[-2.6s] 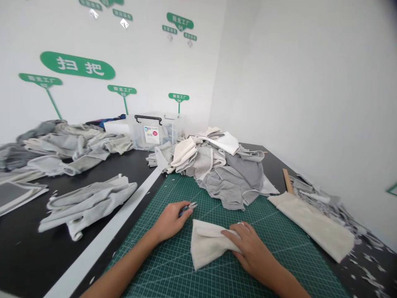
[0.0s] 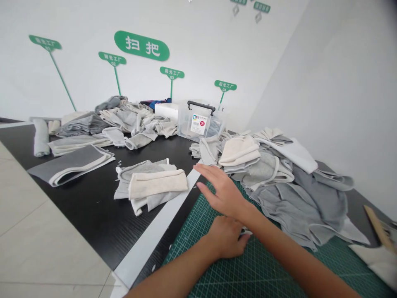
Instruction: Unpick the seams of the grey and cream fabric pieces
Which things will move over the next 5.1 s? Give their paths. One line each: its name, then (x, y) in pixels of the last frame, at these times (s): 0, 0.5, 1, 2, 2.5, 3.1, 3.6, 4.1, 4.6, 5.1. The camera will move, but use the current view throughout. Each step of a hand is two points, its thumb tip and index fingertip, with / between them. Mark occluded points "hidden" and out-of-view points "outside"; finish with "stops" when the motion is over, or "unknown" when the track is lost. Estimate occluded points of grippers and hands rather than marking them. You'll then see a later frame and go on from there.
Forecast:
blue-handled thread snips: (245, 233) (248, 231) (250, 232) (249, 230) (249, 231) (247, 230) (230, 210) (236, 217) (243, 221) outside
white, cream and grey fabric bundle: (285, 147) (285, 147) (285, 147) (274, 139) (289, 133) outside outside outside outside outside
left hand: (251, 238)/(249, 226) (255, 235)/(252, 231) (257, 236)/(255, 231) (252, 233)/(253, 230) (251, 234)/(251, 231) (254, 233)/(252, 228) (241, 213)/(236, 208) (247, 220)/(241, 214) (255, 228)/(249, 214) outside
right hand: (202, 185)/(194, 168) (300, 254)/(293, 236) (304, 261)/(293, 245) (275, 144)/(275, 135) (305, 124)/(309, 125) outside outside outside outside outside/(370, 291)

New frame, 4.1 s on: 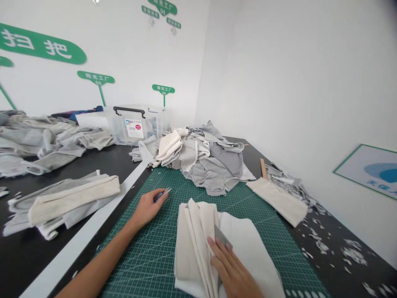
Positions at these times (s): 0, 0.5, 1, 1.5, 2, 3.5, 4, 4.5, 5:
blue-handled thread snips: (162, 194) (161, 193) (202, 211) (229, 235) (242, 237) (223, 224) (218, 219) (214, 217) (218, 220)
white, cream and grey fabric bundle: (220, 250) (208, 228) (212, 230) stops
left hand: (167, 192)/(169, 191) (168, 193)/(169, 187) (210, 212)/(212, 213) (230, 240)/(229, 237) (244, 238)/(242, 238) (224, 228)/(227, 223) (219, 223)/(220, 221) (217, 221)/(219, 215) (219, 224)/(221, 223)
right hand: (227, 271)/(213, 265) (214, 261)/(199, 240) (232, 205)/(227, 198) (243, 199)/(239, 195) (246, 196)/(242, 194) (245, 199)/(242, 193) stops

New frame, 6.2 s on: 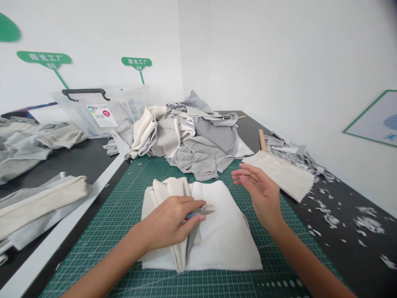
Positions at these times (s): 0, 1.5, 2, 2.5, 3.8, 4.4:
blue-handled thread snips: (200, 211) (196, 215) (200, 215) (200, 214) (196, 213) (164, 212)
left hand: (203, 215)/(205, 211) (198, 221)/(204, 209) (200, 223)/(204, 220) (199, 221)/(201, 219) (194, 219)/(198, 216) (165, 215)/(173, 209)
right hand: (242, 176)/(241, 166) (217, 186)/(214, 179) (213, 188)/(211, 184) (213, 189)/(210, 183) (220, 181)/(219, 175) (219, 184)/(219, 175)

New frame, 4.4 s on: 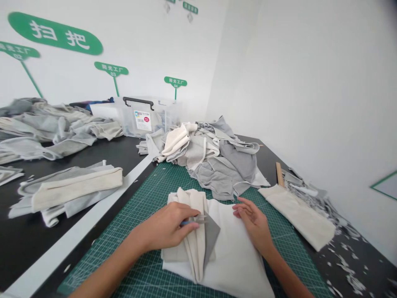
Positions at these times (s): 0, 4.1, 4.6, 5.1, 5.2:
blue-handled thread snips: (194, 219) hidden (109, 249) (115, 252) (116, 251)
cream and grey folded fabric bundle: (176, 143) (173, 140) (197, 151) (257, 177) (242, 198)
right hand: (240, 207)/(239, 199) (178, 121)/(180, 123) unknown

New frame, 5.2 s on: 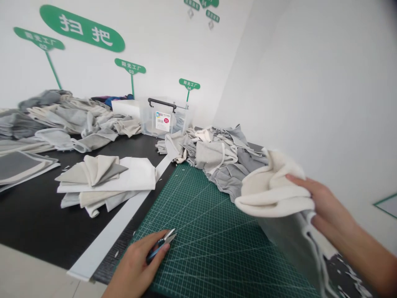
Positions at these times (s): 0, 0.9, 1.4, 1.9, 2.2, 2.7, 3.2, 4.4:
blue-handled thread snips: (162, 243) (171, 238) (256, 222) (240, 219) (243, 225) (240, 220) (239, 219) (236, 213)
cream and grey folded fabric bundle: (283, 207) (254, 259) (245, 247) (241, 241) (240, 244) stops
left hand: (165, 247)/(170, 233) (178, 243)/(178, 228) (260, 228)/(260, 218) (245, 225)/(246, 220) (245, 228)/(246, 227) (244, 225)/(245, 218) (242, 222)/(243, 219) (239, 217)/(239, 212)
right hand: (283, 177)/(277, 176) (269, 288)/(269, 251) (249, 260)/(245, 232) (260, 235)/(254, 222) (261, 236)/(255, 223) (268, 228)/(261, 221) (271, 228)/(264, 221) (271, 228)/(264, 222)

